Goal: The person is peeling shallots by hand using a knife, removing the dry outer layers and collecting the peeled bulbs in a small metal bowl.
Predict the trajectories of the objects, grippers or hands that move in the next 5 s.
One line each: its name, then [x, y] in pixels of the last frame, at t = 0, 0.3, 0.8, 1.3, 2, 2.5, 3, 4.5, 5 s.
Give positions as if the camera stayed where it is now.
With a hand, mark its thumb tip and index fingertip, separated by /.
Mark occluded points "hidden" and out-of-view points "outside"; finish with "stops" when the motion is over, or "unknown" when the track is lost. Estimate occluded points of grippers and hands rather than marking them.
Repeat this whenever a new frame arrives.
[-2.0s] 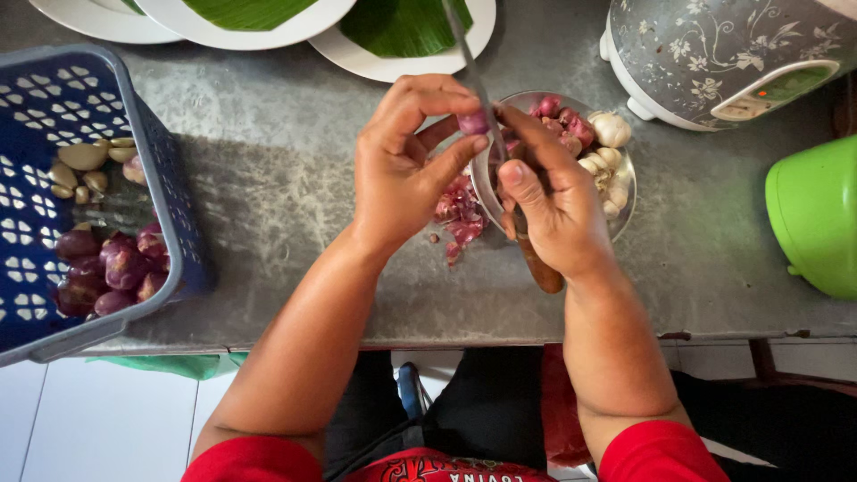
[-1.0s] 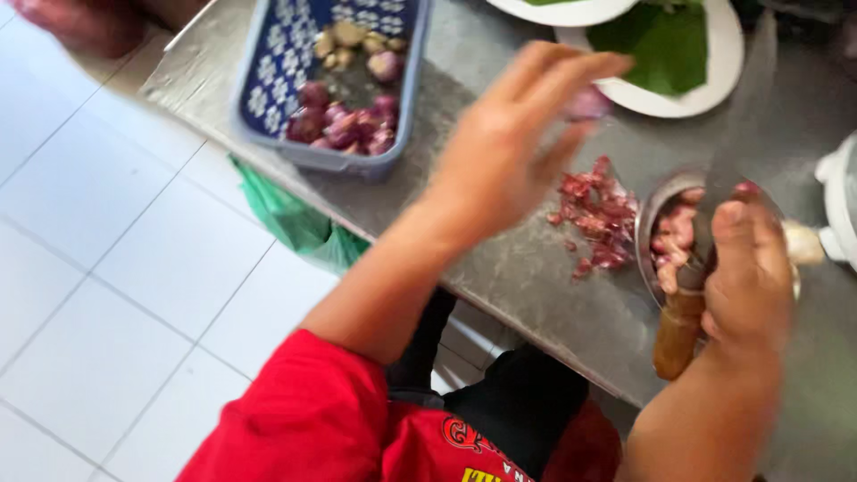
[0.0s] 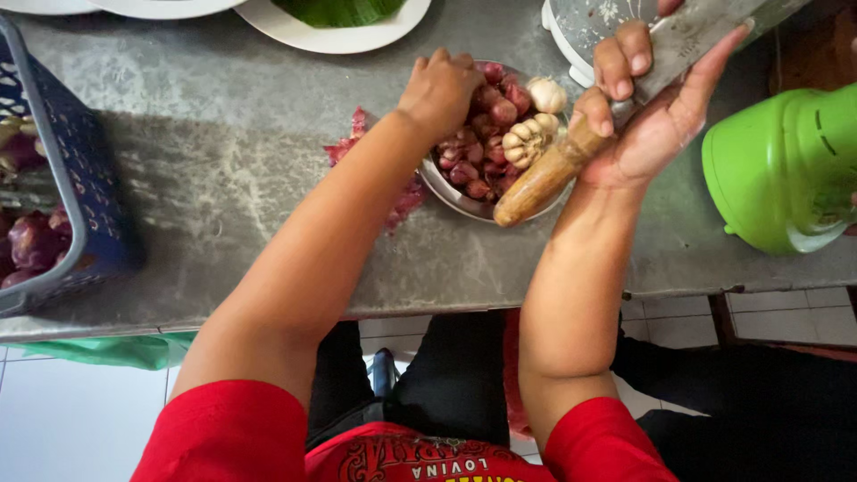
wooden-handled kitchen knife: [643, 88] [637, 90] [413, 92] [383, 106] [388, 100] [393, 97] [411, 101] [404, 106] [421, 98]
small purple shallot: hidden hidden [397, 97] [374, 71] [388, 82] [387, 105] [392, 96] [372, 84] [377, 87]
left hand: [470, 90]/[491, 76] [459, 98]/[467, 71] [394, 106]/[391, 79] [373, 101]/[357, 51] [384, 106]/[375, 84] [390, 119]/[384, 97] [382, 103]/[395, 64] [375, 107]/[369, 57] [366, 102]/[380, 46]
right hand: [738, 53]/[662, 35] [734, 38]/[654, 20] [431, 139]/[434, 66] [397, 144]/[398, 62] [405, 136]/[408, 90] [411, 121]/[409, 102] [426, 101]/[409, 103] [416, 128]/[398, 83] [427, 111]/[414, 68]

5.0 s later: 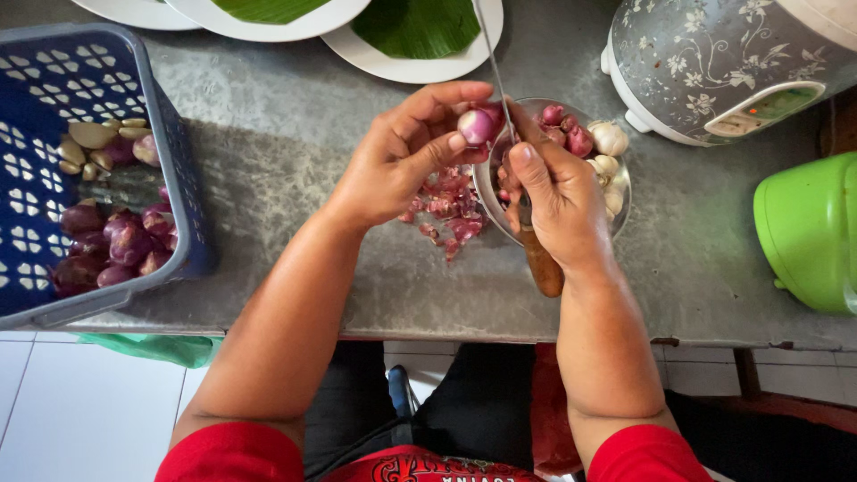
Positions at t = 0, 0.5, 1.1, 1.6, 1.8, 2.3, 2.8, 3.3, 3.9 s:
wooden-handled kitchen knife: [513, 139] [523, 140] [510, 142] [476, 154] [477, 150] [524, 147] [534, 143] [480, 153] [484, 147]
small purple shallot: [478, 126] [454, 113] [451, 103] [476, 125] [477, 124] [489, 147] [473, 121] [474, 122] [459, 136]
left hand: [467, 138]/[486, 91] [457, 125]/[463, 82] [446, 109]/[448, 61] [451, 128]/[466, 109] [458, 136]/[469, 116] [477, 153]/[494, 114] [448, 125]/[473, 81] [469, 138]/[471, 100] [469, 157]/[455, 120]
right hand: [521, 151]/[506, 111] [530, 142]/[516, 100] [516, 155]/[515, 118] [482, 188]/[500, 123] [485, 184]/[499, 131] [543, 157]/[520, 141] [552, 143]/[533, 114] [488, 190]/[496, 120] [500, 185]/[496, 133]

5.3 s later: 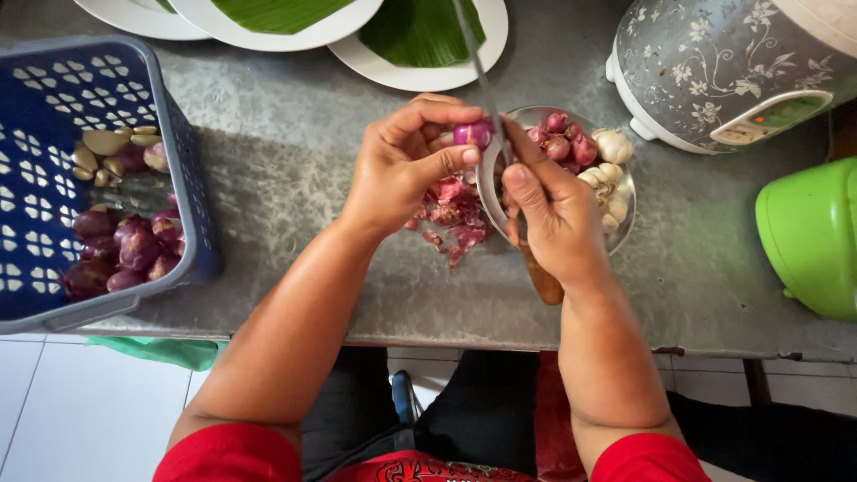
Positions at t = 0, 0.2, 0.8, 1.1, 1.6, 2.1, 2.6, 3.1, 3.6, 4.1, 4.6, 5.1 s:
wooden-handled kitchen knife: [505, 147] [533, 145] [475, 162] [507, 174] [696, 169] [676, 173] [513, 138] [506, 136] [494, 143] [471, 137] [474, 136] [500, 121]
small purple shallot: [473, 135] [480, 131] [166, 158] [163, 164] [158, 174] stops
small pinkish-purple shallot: hidden hidden hidden hidden hidden hidden [477, 107] [464, 117] [473, 118] [487, 116] [492, 130] [481, 139]
left hand: [473, 153]/[473, 113] [466, 148]/[469, 83] [141, 200]/[126, 160] [128, 217]/[98, 164] [557, 162]/[562, 147] [564, 129]/[565, 105] [462, 121]/[474, 83] [478, 144]/[474, 84] [481, 147]/[488, 82] [471, 137]/[489, 111] [479, 146]/[479, 112] [483, 153]/[480, 126]
right hand: [514, 171]/[502, 129] [536, 158]/[528, 115] [483, 172]/[468, 155] [518, 161]/[479, 169] [804, 124]/[702, 108] [758, 131]/[657, 111] [524, 168]/[519, 141] [518, 168]/[522, 109] [501, 178]/[514, 111] [485, 184]/[508, 118] [487, 174]/[495, 137] [511, 155]/[508, 135]

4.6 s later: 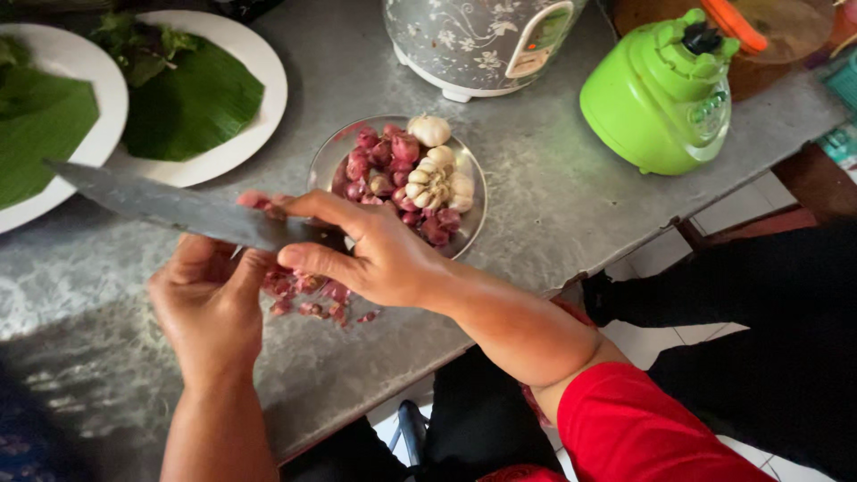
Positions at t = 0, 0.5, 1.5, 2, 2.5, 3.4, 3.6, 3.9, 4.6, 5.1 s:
wooden-handled kitchen knife: [254, 230] [269, 202] [286, 219] [269, 231] [271, 230] [322, 179] [313, 184] [297, 209] [270, 234] [268, 225]
small pinkish-purple shallot: [272, 210] [274, 219] [226, 211] [241, 204] [255, 207] [230, 222] [211, 217] [229, 210] [245, 205] [240, 203]
left hand: [269, 233]/[247, 202] [286, 230]/[264, 209] [241, 217]/[206, 180] [268, 232]/[243, 210] [269, 229]/[240, 206] [230, 237]/[210, 200] [188, 235]/[185, 189] [234, 227]/[215, 178] [251, 232]/[212, 199] [270, 228]/[240, 230]
right hand: [288, 259]/[282, 213] [298, 228]/[291, 205] [306, 246]/[283, 187] [295, 258]/[268, 201] [300, 261]/[276, 200] [333, 191]/[311, 152] [328, 203]/[307, 165] [317, 233]/[311, 187] [302, 263]/[282, 188] [286, 250]/[263, 193]

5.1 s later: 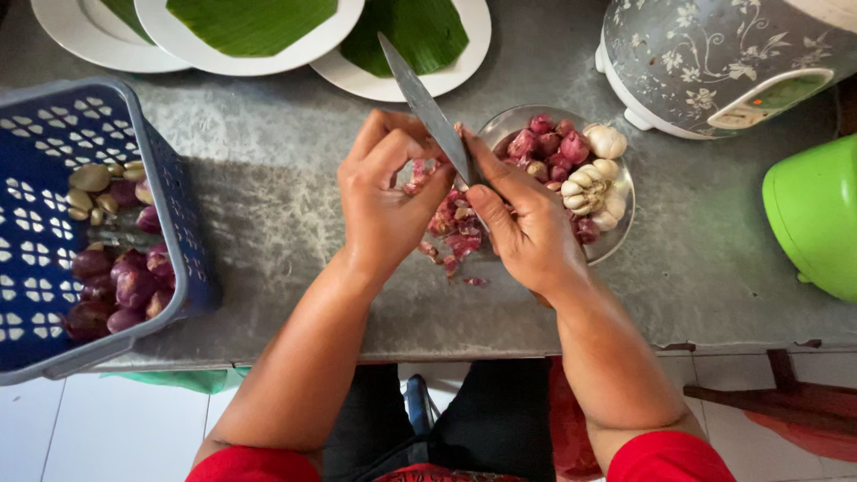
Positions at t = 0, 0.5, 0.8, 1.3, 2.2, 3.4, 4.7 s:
wooden-handled kitchen knife: [462, 161] [490, 142] [481, 143] [457, 165] [462, 172] [478, 154] [509, 145]
small pinkish-purple shallot: [444, 131] [438, 128] [428, 126] [446, 128] [448, 126] [435, 125] [431, 117]
left hand: [449, 165]/[432, 154] [430, 140]/[415, 108] [429, 142]/[409, 92] [450, 160]/[424, 121] [425, 143]/[433, 105] [427, 143]/[413, 78] [401, 123]/[425, 89]
right hand: [467, 190]/[472, 131] [502, 162]/[481, 121] [490, 174]/[481, 133] [465, 199]/[472, 133] [468, 203]/[483, 121] [486, 185]/[500, 136] [517, 165]/[510, 133]

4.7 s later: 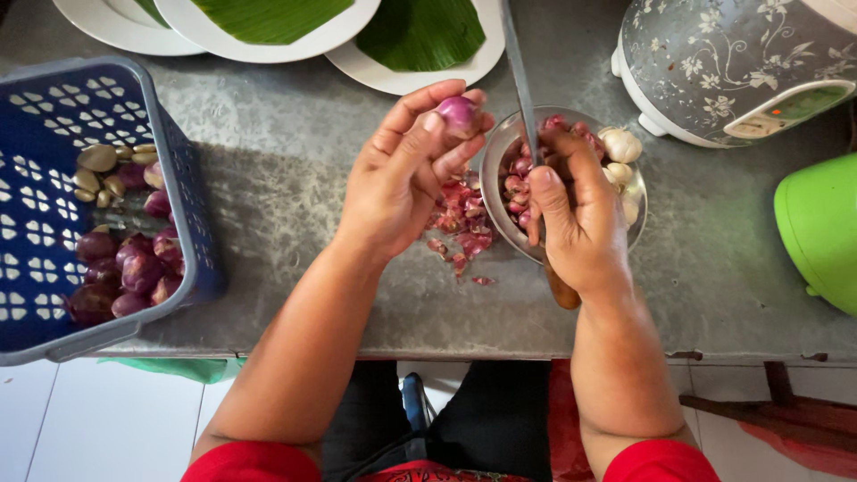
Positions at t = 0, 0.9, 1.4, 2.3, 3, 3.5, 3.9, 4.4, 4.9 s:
wooden-handled kitchen knife: [533, 147] [485, 171] [485, 168] [491, 161] [532, 149] [479, 174] [457, 192] [631, 174] [707, 163]
small pinkish-purple shallot: [458, 115] [481, 126] [479, 125] [473, 136] [451, 110] [366, 94] [63, 182] [112, 189] [157, 195]
left hand: [428, 118]/[454, 87] [467, 154]/[463, 100] [446, 136]/[459, 108] [477, 166]/[465, 135] [429, 131]/[437, 80] [374, 96]/[358, 72] [55, 190]/[36, 163] [369, 202]/[379, 177] [548, 186]/[561, 154]
right hand: [540, 168]/[534, 136] [489, 203]/[511, 127] [489, 201]/[503, 130] [497, 196]/[505, 131] [537, 168]/[536, 117] [484, 176]/[487, 152] [450, 183]/[438, 190] [705, 100]/[623, 95] [819, 110]/[728, 90]

